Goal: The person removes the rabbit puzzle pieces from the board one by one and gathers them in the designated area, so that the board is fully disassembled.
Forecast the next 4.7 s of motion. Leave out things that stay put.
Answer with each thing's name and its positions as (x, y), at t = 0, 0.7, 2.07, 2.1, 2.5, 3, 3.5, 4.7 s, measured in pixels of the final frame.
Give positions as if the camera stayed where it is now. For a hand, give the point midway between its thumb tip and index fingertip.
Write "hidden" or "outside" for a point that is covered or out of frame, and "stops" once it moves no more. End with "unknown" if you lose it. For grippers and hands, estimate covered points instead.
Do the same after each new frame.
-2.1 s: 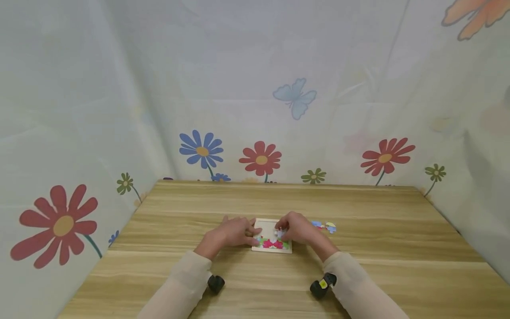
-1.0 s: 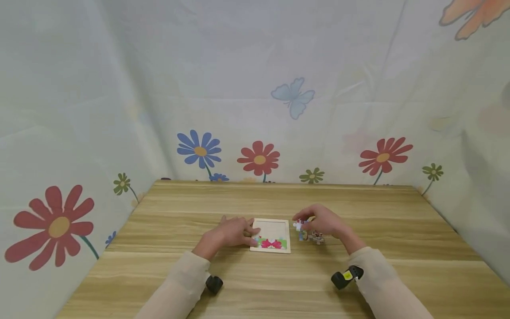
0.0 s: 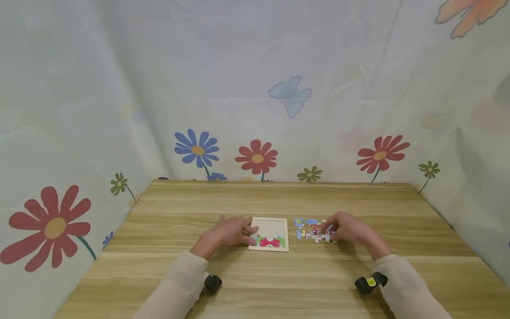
green corner puzzle piece with blue spot: (257, 240) (257, 240) (257, 240) (257, 240) (257, 240) (256, 240) (256, 240) (268, 226)
right hand: (319, 234) (320, 234) (294, 226) (291, 226) (260, 235) (253, 237) (253, 237) (264, 220)

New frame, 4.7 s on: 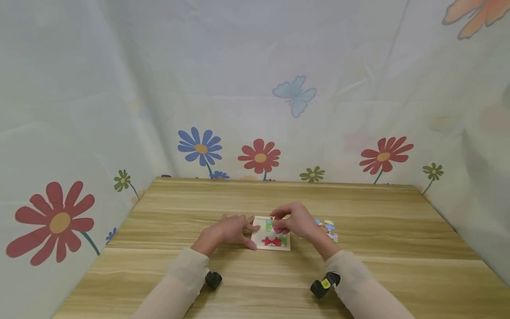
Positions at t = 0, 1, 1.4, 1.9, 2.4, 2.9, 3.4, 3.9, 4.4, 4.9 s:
green corner puzzle piece with blue spot: (270, 225) (303, 248) stops
right hand: (266, 219) (298, 243) (300, 242) (293, 233) (265, 233) (263, 236) (263, 239) (264, 236) (265, 233) (266, 233)

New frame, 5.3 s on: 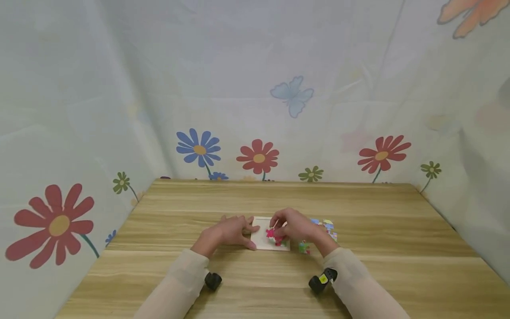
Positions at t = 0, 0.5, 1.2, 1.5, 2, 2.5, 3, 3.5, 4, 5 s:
red puzzle piece: (274, 235) (309, 235) (317, 247) stops
green and red corner puzzle piece: (284, 243) (284, 243) (284, 243) (284, 243) (284, 243) (284, 243) (284, 243) (280, 241) (280, 240) (329, 233)
right hand: (267, 230) (300, 230) (310, 243) (309, 244) (309, 244) (304, 234) (273, 235) (272, 238) (271, 238) (317, 232)

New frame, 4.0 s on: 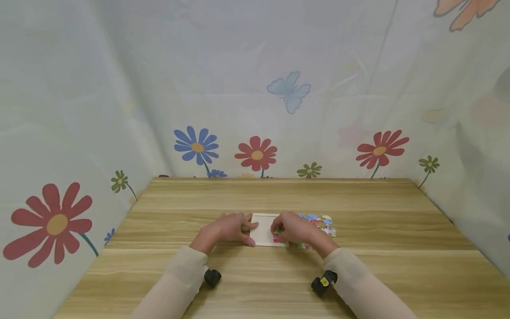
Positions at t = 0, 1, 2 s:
green and red corner puzzle piece: (278, 236) (327, 228) (335, 245)
right hand: (270, 234) (316, 228) (325, 242)

